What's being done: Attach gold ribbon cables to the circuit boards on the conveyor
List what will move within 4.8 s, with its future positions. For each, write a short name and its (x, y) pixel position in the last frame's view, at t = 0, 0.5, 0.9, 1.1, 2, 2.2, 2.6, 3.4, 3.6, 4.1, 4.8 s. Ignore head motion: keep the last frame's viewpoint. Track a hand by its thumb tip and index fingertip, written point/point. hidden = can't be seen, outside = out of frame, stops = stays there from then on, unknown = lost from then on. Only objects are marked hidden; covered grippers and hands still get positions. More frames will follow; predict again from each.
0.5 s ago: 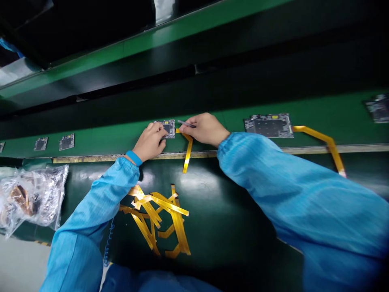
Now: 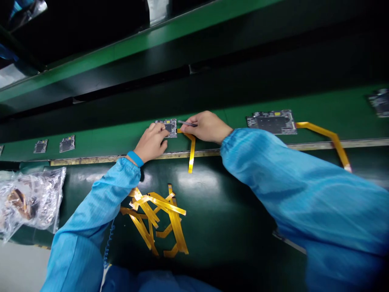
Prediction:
thin metal tweezers: (188, 123) (191, 122) (195, 122) (196, 119) (209, 121) (213, 130) (159, 195) (148, 198) (152, 181) (154, 137) (144, 131)
gold ribbon cable: (193, 144) (201, 142) (208, 141) (217, 141) (222, 144) (203, 157) stops
gold ribbon cable: hidden hidden hidden hidden hidden hidden hidden (133, 219) (128, 209) (144, 158) (136, 151)
dark circuit board: (166, 128) (171, 127) (175, 127) (178, 126) (183, 129) (170, 143) stops
dark circuit board: (67, 144) (67, 144) (67, 144) (67, 144) (67, 144) (67, 144) (67, 144) (84, 148) (87, 148) (96, 145) (110, 141)
left hand: (164, 140)/(168, 138) (177, 144)/(179, 134) (194, 147)/(188, 129) (199, 148)/(191, 129) (203, 146)/(203, 132) (156, 145)/(159, 133) (107, 148)/(107, 136) (99, 152)/(103, 134) (100, 150)/(106, 134) (121, 142)/(124, 141) (123, 139)/(127, 139)
right hand: (179, 129)/(182, 132) (182, 128)/(187, 131) (188, 127)/(192, 131) (194, 120)/(195, 121) (207, 121)/(208, 124) (201, 135)/(205, 135) (155, 195)/(154, 199) (138, 204)/(146, 208) (136, 191)/(148, 194) (141, 143)/(150, 146) (136, 138)/(141, 140)

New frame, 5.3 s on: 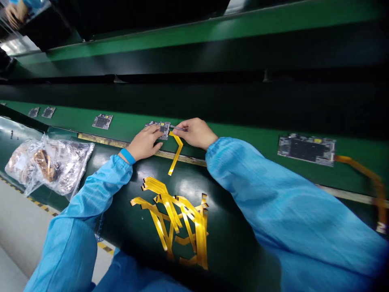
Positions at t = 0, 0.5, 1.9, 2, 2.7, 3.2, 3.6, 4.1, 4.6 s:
thin metal tweezers: (178, 128) (184, 130) (199, 134) (200, 134) (176, 169) (166, 193) (170, 193) (177, 201) (177, 161)
gold ribbon cable: (180, 146) (188, 148) (212, 154) (212, 155) (215, 163) stops
gold ribbon cable: hidden hidden hidden hidden hidden hidden hidden (177, 216) (173, 180)
dark circuit board: (159, 130) (164, 130) (174, 133) (175, 133) (258, 141) stops
dark circuit board: (102, 122) (102, 122) (102, 122) (102, 122) (102, 122) (102, 122) (125, 132) (135, 128) (141, 128)
left hand: (159, 143)/(164, 136) (165, 146)/(169, 137) (191, 156)/(191, 138) (193, 156)/(192, 138) (149, 141)/(154, 133) (127, 142)/(130, 134) (129, 135)/(132, 126) (143, 131)/(142, 131) (144, 130)/(145, 133)
right hand: (173, 132)/(173, 134) (177, 133)/(177, 134) (192, 134)/(191, 134) (193, 135)/(192, 136) (172, 172)/(169, 170) (168, 194)/(163, 195) (171, 195)/(165, 194) (171, 202)/(174, 208) (160, 165)/(168, 169)

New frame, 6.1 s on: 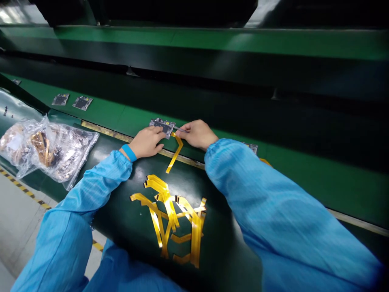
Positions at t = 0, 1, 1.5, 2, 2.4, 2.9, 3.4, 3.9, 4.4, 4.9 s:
thin metal tweezers: (182, 131) (190, 133) (201, 135) outside outside (311, 242) (212, 163) (185, 198) (192, 207) (217, 235)
gold ribbon cable: (180, 146) (194, 152) (201, 152) (238, 160) stops
dark circuit board: (162, 128) (172, 131) (178, 131) (210, 138) stops
dark circuit board: hidden hidden hidden outside outside (270, 235) (158, 132) (154, 127) (157, 127) (167, 129)
left hand: (161, 144)/(164, 137) (185, 155)/(182, 137) (189, 157)/(186, 139) (181, 148)/(184, 138) (187, 157)/(189, 150) (210, 186)/(215, 175) (150, 128)/(144, 130) (143, 121)/(144, 116) (149, 128)/(150, 126) (167, 135)/(166, 135)
right hand: (175, 133)/(175, 136) (184, 134)/(182, 135) (197, 136)/(195, 139) (337, 236)/(349, 247) outside/(325, 286) (278, 231)/(281, 232) (194, 163)/(193, 164) (185, 198)/(182, 197) (186, 204)/(187, 209) (201, 227)/(193, 232)

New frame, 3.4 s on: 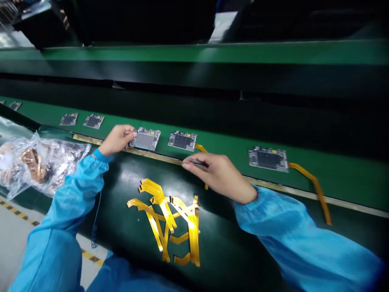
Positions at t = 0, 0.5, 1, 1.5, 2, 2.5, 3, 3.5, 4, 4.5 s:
thin metal tweezers: (197, 162) (179, 199) (186, 207) (208, 230) (211, 175) (182, 138) (185, 140) (188, 140) (195, 139) (197, 146)
gold ribbon cable: hidden (186, 217) (183, 221) (184, 220) (201, 193) (179, 154) (183, 156) (188, 156) (196, 157) (202, 162)
dark circuit board: (146, 139) (142, 134) (145, 135) (154, 135) (161, 134) (161, 136) (166, 137) (173, 137) (178, 138) (184, 139)
left hand: (139, 136)/(134, 139) (132, 130)/(133, 125) (139, 136)/(139, 134) (156, 141)/(155, 141) (159, 139)/(158, 140) (157, 148)/(161, 145) (161, 151)/(164, 147) (170, 154)/(171, 148) (186, 162)/(183, 147) (194, 164)/(188, 148)
right hand: (181, 164)/(181, 165) (179, 199)/(176, 199) (180, 205)/(182, 209) (194, 225)/(188, 231) (190, 176)/(186, 179) (173, 141)/(173, 143) (177, 142)/(177, 145) (180, 142)/(180, 146) (190, 139)/(187, 141) (191, 145)/(190, 147)

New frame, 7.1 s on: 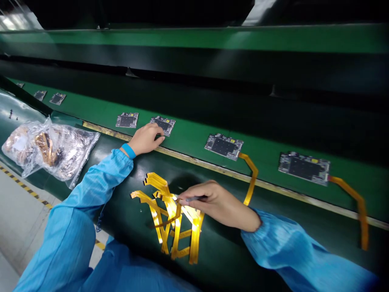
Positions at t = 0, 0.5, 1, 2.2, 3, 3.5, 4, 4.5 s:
thin metal tweezers: (193, 199) (191, 207) (201, 213) (210, 135) (217, 135) (223, 137) (233, 139) (239, 142)
gold ribbon cable: (179, 213) (179, 217) (182, 218) (210, 153) (219, 156) (225, 158) (233, 159) (240, 162)
dark circuit board: (162, 126) (173, 125) (181, 126) (195, 130) (207, 132) (209, 132) (214, 134) (220, 136)
left hand: (161, 137)/(162, 138) (174, 133)/(174, 131) (179, 132)/(178, 130) (184, 138)/(186, 142) (193, 143)/(195, 145) (211, 160)/(212, 142) (217, 162)/(218, 144) (226, 165)/(224, 146)
right hand: (177, 202)/(176, 207) (178, 210)/(182, 214) (185, 220)/(185, 222) (199, 135)/(200, 140) (206, 137)/(206, 140) (212, 138)/(211, 140) (222, 143)/(222, 146) (230, 141)/(227, 144)

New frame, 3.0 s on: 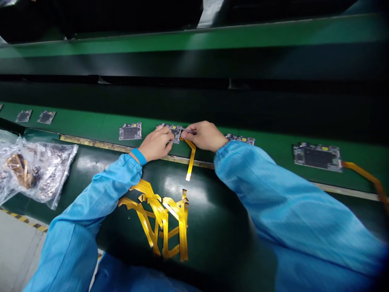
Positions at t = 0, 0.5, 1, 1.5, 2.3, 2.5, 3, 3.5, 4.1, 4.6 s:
thin metal tweezers: (190, 131) (196, 132) (205, 134) (210, 135) (218, 140) (222, 139) (177, 197) (158, 200) (202, 184) (212, 148)
gold ribbon cable: (193, 151) (199, 152) (206, 152) (212, 154) (222, 159) (227, 158) (249, 159) stops
gold ribbon cable: hidden hidden hidden hidden hidden hidden hidden (158, 217) (190, 198) (208, 166)
dark circuit board: (171, 133) (175, 133) (180, 133) (186, 134) (197, 135) (200, 135) (210, 140) stops
dark circuit board: (130, 131) (130, 131) (130, 131) (130, 131) (130, 131) (130, 131) (130, 131) (130, 131) (173, 137) (184, 138)
left hand: (170, 142)/(172, 143) (188, 156)/(187, 139) (194, 157)/(192, 139) (201, 158)/(198, 141) (214, 162)/(206, 143) (212, 160)/(212, 145) (158, 153)/(158, 154) (151, 155)/(152, 156) (160, 145)/(170, 136) (181, 144)/(178, 143)
right hand: (182, 135)/(183, 137) (186, 135)/(187, 137) (196, 138)/(197, 141) (202, 135)/(201, 138) (208, 139)/(210, 142) (213, 139)/(215, 142) (174, 196)/(172, 199) (152, 202)/(155, 205) (185, 183)/(181, 186) (199, 147)/(200, 154)

